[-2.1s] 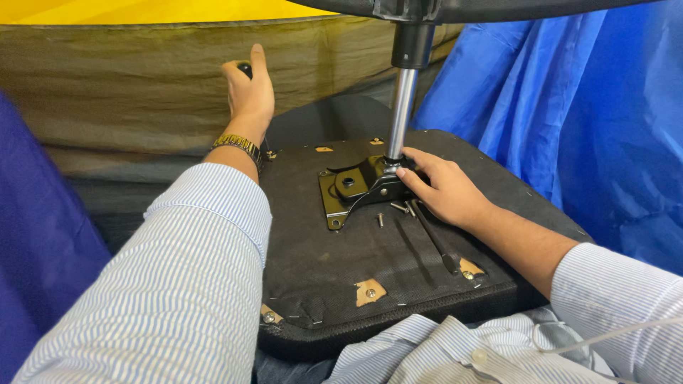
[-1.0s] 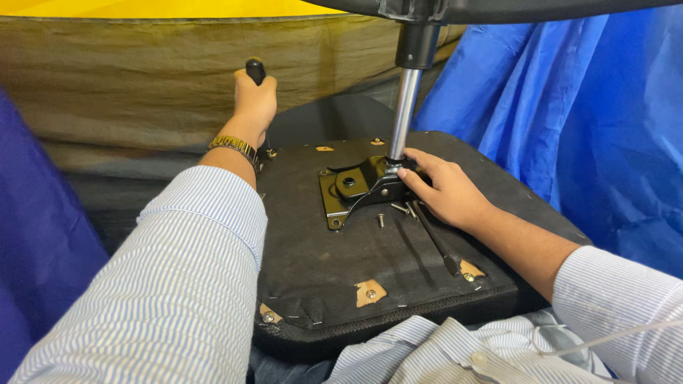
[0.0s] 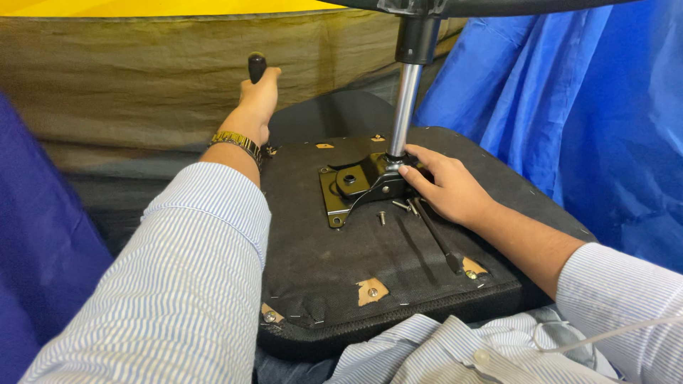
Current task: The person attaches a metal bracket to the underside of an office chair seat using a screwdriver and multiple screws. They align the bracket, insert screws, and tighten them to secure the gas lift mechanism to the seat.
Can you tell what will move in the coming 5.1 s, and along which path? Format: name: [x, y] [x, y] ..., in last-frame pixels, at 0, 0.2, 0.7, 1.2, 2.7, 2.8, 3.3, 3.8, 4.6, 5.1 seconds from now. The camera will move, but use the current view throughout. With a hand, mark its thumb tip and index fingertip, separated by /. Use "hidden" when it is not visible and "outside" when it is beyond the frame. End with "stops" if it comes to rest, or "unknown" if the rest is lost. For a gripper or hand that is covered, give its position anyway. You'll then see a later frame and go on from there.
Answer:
black-handled screwdriver: [261, 98] [262, 102] [265, 99] [268, 108] [323, 143] [325, 142] [338, 145] [346, 144] stops
left hand: [278, 65]/[264, 83] [284, 81]/[267, 103] [277, 85]/[259, 94] [288, 102]/[262, 115] [346, 121]/[333, 129] [349, 121]/[336, 128] [356, 128]/[351, 125] [290, 150]/[248, 132] [274, 158]/[267, 156] [269, 153]/[272, 148]
right hand: [403, 171]/[402, 147] [402, 170]/[402, 146] [401, 170]/[400, 144] [404, 171]/[400, 146] [412, 173]/[420, 140] [405, 172]/[410, 132] [356, 169]/[349, 134] [374, 155]/[362, 143] stops

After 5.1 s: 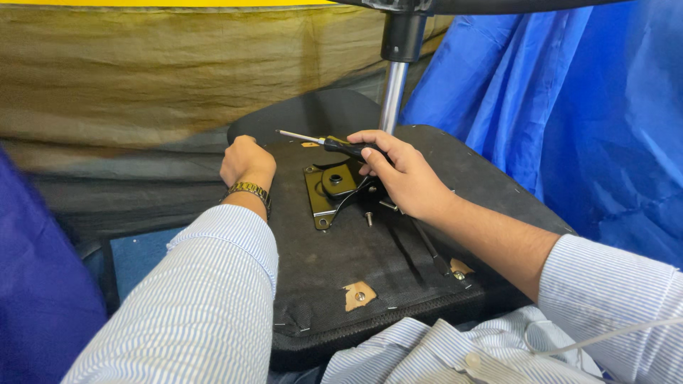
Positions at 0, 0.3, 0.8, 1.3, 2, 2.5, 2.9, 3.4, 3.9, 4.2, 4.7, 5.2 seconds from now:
left hand: [253, 149]/[256, 144] [246, 147]/[248, 144] [256, 147]/[229, 145] [248, 148]/[254, 141] [249, 147]/[254, 141] [260, 145]/[245, 137] [249, 150]/[256, 140] [247, 147]/[250, 140] [250, 144]/[249, 144] [258, 143]/[239, 149] [248, 145]/[254, 138] [251, 141]/[251, 141]

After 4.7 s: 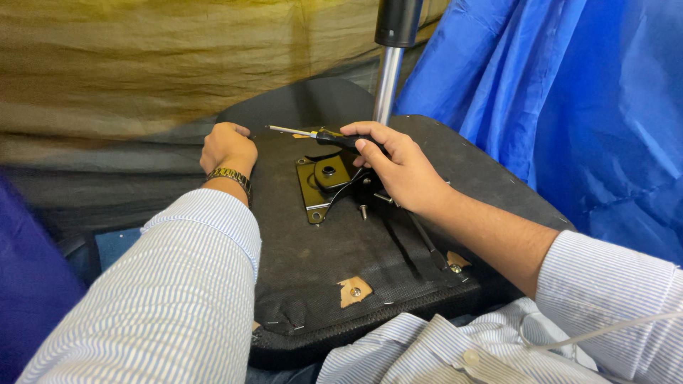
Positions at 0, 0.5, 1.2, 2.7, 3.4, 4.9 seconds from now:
left hand: [239, 140]/[246, 134] [242, 137]/[242, 137] [244, 139]/[241, 132] [249, 136]/[240, 135] [240, 138]/[244, 131] [237, 126]/[230, 133]

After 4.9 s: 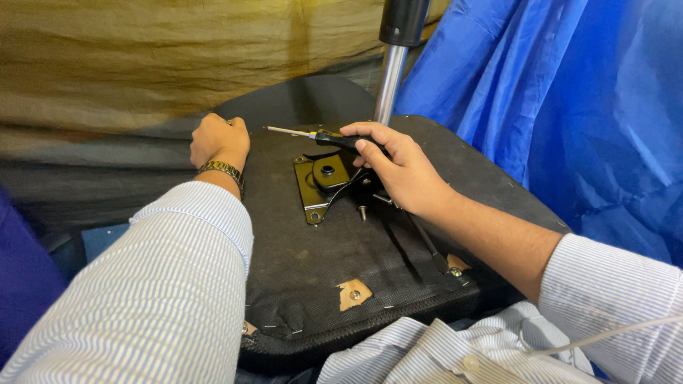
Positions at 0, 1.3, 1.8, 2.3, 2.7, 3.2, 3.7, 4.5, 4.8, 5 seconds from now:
black-handled screwdriver: [322, 138] [350, 138] [360, 139] [368, 140] [374, 135] [401, 122] [402, 130] [425, 126] [491, 119] [497, 122]
short silver screw: [231, 123] hidden hidden hidden hidden hidden hidden [377, 230] stops
left hand: [234, 122]/[226, 129] [317, 162]/[309, 163] [326, 162]/[315, 167] [351, 186]/[340, 182] [366, 173]/[353, 173] [373, 167]/[368, 165] [383, 204]/[376, 200] [323, 146]/[318, 152] [352, 164]/[332, 158] [372, 183]/[337, 150]
right hand: [357, 145]/[342, 135] [392, 152]/[374, 139] [399, 154]/[383, 142] [406, 151]/[389, 141] [415, 145]/[398, 135] [425, 139]/[426, 128] [441, 132]/[429, 138] [469, 136]/[466, 140] [526, 138]/[520, 145] [523, 130]/[522, 143]

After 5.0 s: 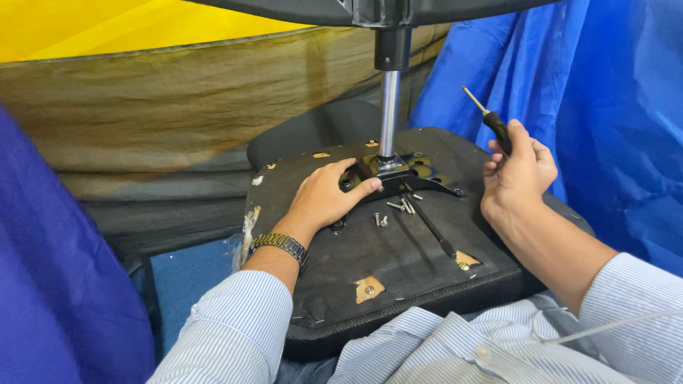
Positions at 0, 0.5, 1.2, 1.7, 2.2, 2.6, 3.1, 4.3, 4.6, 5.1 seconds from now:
black-handled screwdriver: [491, 118] [472, 131] [468, 137] [466, 139] [458, 142] [451, 142] [435, 142] [440, 138] [442, 138] [419, 119]
left hand: [378, 185]/[349, 160] [380, 190]/[349, 160] [379, 193]/[346, 161] [377, 193]/[346, 161] [377, 192]/[345, 162] [376, 193]/[345, 162] [378, 195]/[350, 163] [381, 134]/[375, 153] [389, 143]/[370, 151] [395, 138]/[372, 148]
right hand: [516, 122]/[518, 135] [499, 125]/[501, 136] [493, 128]/[495, 139] [493, 129]/[495, 141] [480, 131]/[482, 138] [468, 134]/[471, 139] [452, 139]/[447, 144] [464, 133]/[457, 140] [465, 130]/[461, 140] [432, 107]/[437, 113]

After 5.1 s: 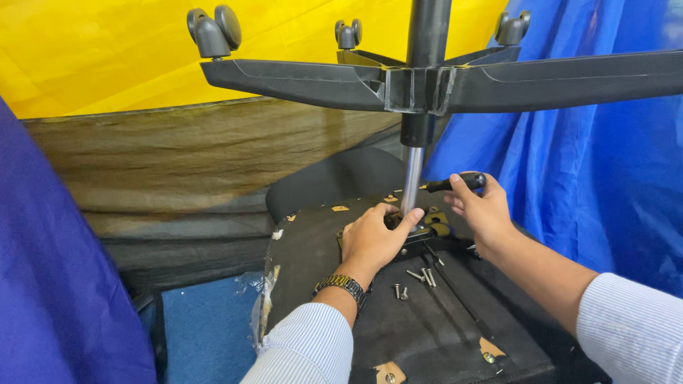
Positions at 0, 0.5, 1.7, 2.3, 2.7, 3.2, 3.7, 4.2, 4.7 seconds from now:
black-handled screwdriver: [440, 186] [419, 166] [400, 160] stops
left hand: [420, 211]/[394, 211] [427, 209]/[399, 202] [388, 201]/[383, 218] [389, 198]/[384, 204] [389, 197]/[377, 188] [392, 198]/[385, 194] stops
right hand: [453, 177]/[457, 180] [436, 155]/[440, 160] [396, 148]/[411, 156] [394, 145]/[406, 156] [400, 144]/[408, 158] [400, 149]/[412, 162] [401, 148]/[415, 162] [398, 149]/[413, 150] [400, 143]/[409, 148]

